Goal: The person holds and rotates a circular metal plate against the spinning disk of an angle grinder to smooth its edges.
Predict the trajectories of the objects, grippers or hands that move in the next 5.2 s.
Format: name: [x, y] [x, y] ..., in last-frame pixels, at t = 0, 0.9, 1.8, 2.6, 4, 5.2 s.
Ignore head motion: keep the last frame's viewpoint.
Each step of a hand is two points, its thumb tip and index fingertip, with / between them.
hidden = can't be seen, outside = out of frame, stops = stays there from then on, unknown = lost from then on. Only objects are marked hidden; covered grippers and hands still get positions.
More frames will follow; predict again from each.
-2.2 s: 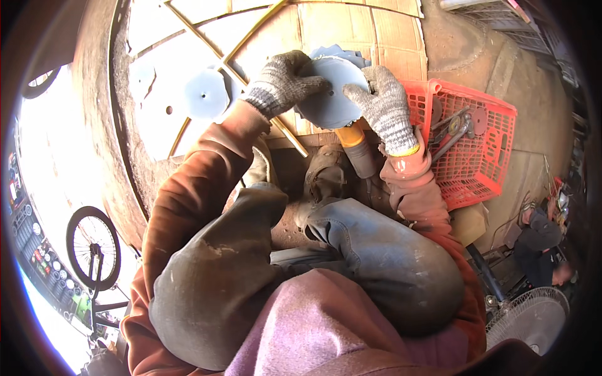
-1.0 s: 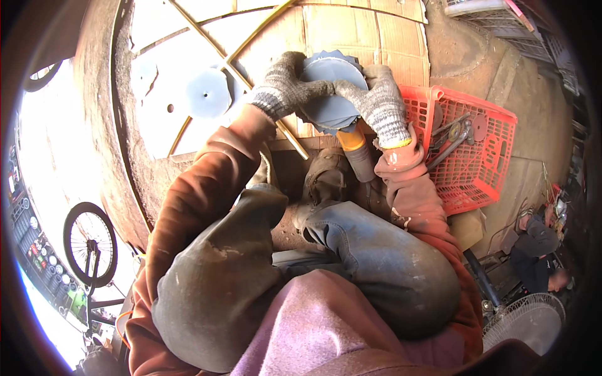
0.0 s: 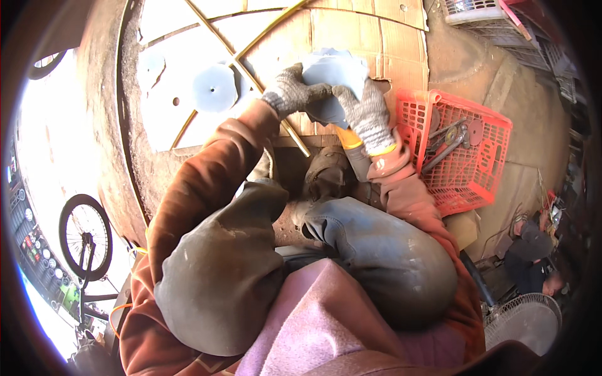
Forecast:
blue sanding disc: [333, 90] [338, 90] [335, 91] [365, 88] [338, 92] hidden
blue sanding disc: [213, 90] [213, 90] [213, 90] [317, 79] hidden hidden
blue sanding disc: [241, 85] [241, 85] [241, 85] hidden [233, 87] [336, 88]
left hand: [333, 92]/[324, 79] [333, 90]/[322, 80] [297, 86]/[279, 68] [293, 77]/[293, 71] [249, 95]/[231, 79] [333, 129]/[340, 106]
right hand: [337, 89]/[350, 71] [338, 88]/[354, 79] [341, 90]/[348, 81] [338, 93]/[348, 85] [343, 88]/[350, 80] [341, 90]/[351, 72]

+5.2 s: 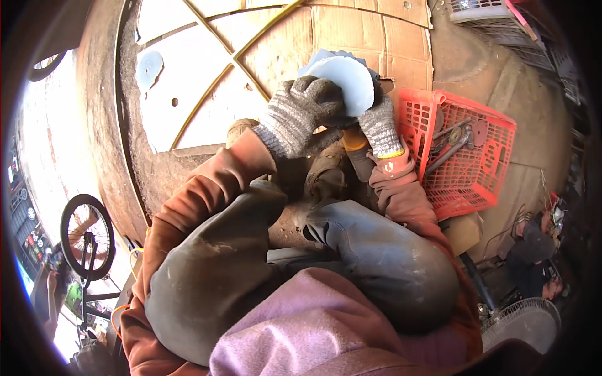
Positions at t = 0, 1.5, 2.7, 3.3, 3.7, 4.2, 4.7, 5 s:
blue sanding disc: [339, 88] [335, 94] [341, 92] [367, 84] hidden hidden hidden hidden
small worn blue sanding disc: [149, 70] [149, 70] [150, 66] [337, 90] [338, 92] [345, 92] [344, 93] [339, 90]
left hand: [335, 130]/[342, 107] [333, 94]/[322, 95] [159, 74]/[152, 74] [317, 120]/[326, 107] [317, 124]/[329, 111] [336, 91]/[329, 84] [327, 85]/[322, 79] [328, 86]/[324, 85]
right hand: [344, 90]/[354, 70] [343, 98]/[346, 92] [350, 92]/[355, 85] [347, 97]/[355, 86] [362, 84]/[349, 78] [342, 87]/[347, 81] [337, 89]/[350, 77] [336, 83]/[345, 77]

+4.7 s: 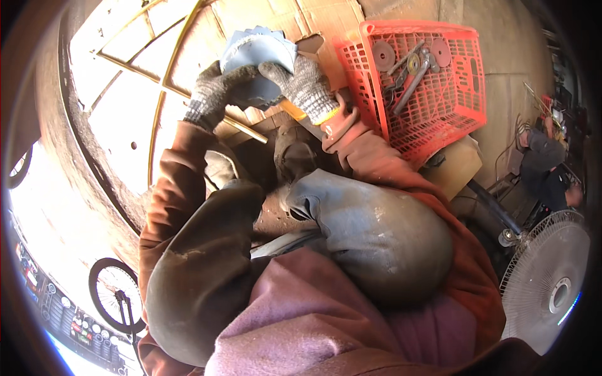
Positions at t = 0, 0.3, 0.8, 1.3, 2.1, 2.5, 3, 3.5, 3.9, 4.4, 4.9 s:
left hand: [250, 68]/[248, 65] [252, 69]/[251, 70] [256, 74]/[239, 59] [270, 85]/[262, 52] [270, 88]/[258, 51] [269, 88]/[256, 50] [268, 86]/[257, 50] [271, 89]/[259, 50] [272, 88]/[259, 50] [271, 87]/[260, 49] [244, 87]/[204, 51]
right hand: [260, 68]/[273, 50] [261, 62]/[273, 52] [268, 64]/[276, 58] [312, 34]/[312, 28] [260, 60]/[256, 47] [261, 79]/[256, 69] [265, 73]/[264, 60] [266, 74]/[264, 59] [264, 75]/[264, 57] [262, 77]/[266, 61] [295, 115]/[314, 81]

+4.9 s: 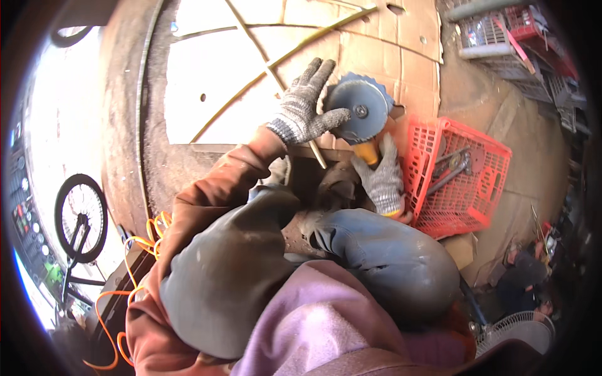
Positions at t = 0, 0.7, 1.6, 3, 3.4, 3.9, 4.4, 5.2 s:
yellow and grey angle grinder: [365, 150] [431, 107] [284, 184] [318, 233] [323, 240] [334, 246] [328, 254] [332, 245]
small worn blue sanding disc: [360, 111] [417, 15] [287, 117] hidden [375, 188] [393, 198] [387, 208] [391, 203]
metal lock nut: [361, 111] [422, 15] [290, 115] hidden [382, 191] [399, 206] stops
left hand: [343, 113]/[331, 64] [98, 172]/[91, 58] [276, 149]/[248, 126] [331, 206]/[322, 175] [346, 215]/[335, 179] [347, 216]/[343, 187] [355, 227]/[347, 193] [350, 215]/[347, 186]
right hand: [360, 157]/[387, 138] [408, 143]/[435, 101] [275, 229]/[296, 205] [303, 228]/[295, 175] [396, 206]/[406, 148] [444, 139]/[408, 139] [429, 151]/[382, 162] [431, 153]/[397, 141]

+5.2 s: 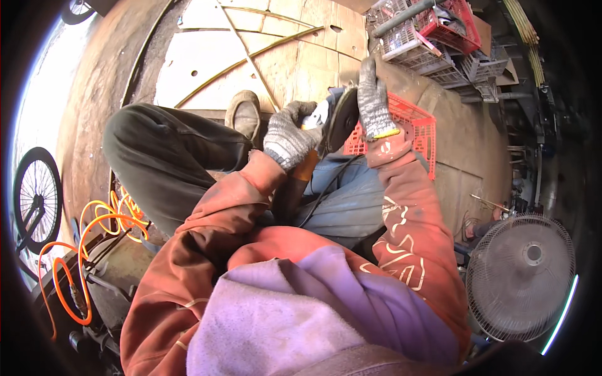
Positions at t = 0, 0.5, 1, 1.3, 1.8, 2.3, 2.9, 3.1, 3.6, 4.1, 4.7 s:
yellow and grey angle grinder: [307, 162] [293, 159] [277, 159] [296, 164] [298, 162] [300, 163] [309, 165] [304, 126] [367, 60] [357, 78] [356, 88]
small worn blue sanding disc: [344, 120] [319, 122] [303, 135] [324, 129] [328, 125] [333, 137] [342, 135] [320, 64] [382, 2] [356, 33] [356, 50]
metal lock nut: [350, 122] hidden hidden hidden hidden hidden hidden [325, 63] outside [351, 32] [353, 47]
left hand: [318, 125]/[313, 110] [302, 119]/[298, 107] [271, 119]/[267, 111] [306, 121]/[302, 110] [301, 128]/[299, 114] [316, 125]/[311, 117] [324, 136]/[318, 118] [292, 85]/[292, 78] [368, 124]/[347, 106] [360, 130]/[346, 124] [360, 132]/[341, 136]
right hand: [358, 58]/[340, 74] [326, 63]/[320, 70] [276, 108]/[291, 84] [331, 66]/[324, 80] [351, 76]/[337, 97] [305, 92]/[320, 99] [368, 82]/[359, 85] [362, 94]/[347, 90] [363, 65]/[350, 68] [362, 71]/[354, 71] [382, 78]/[352, 84]

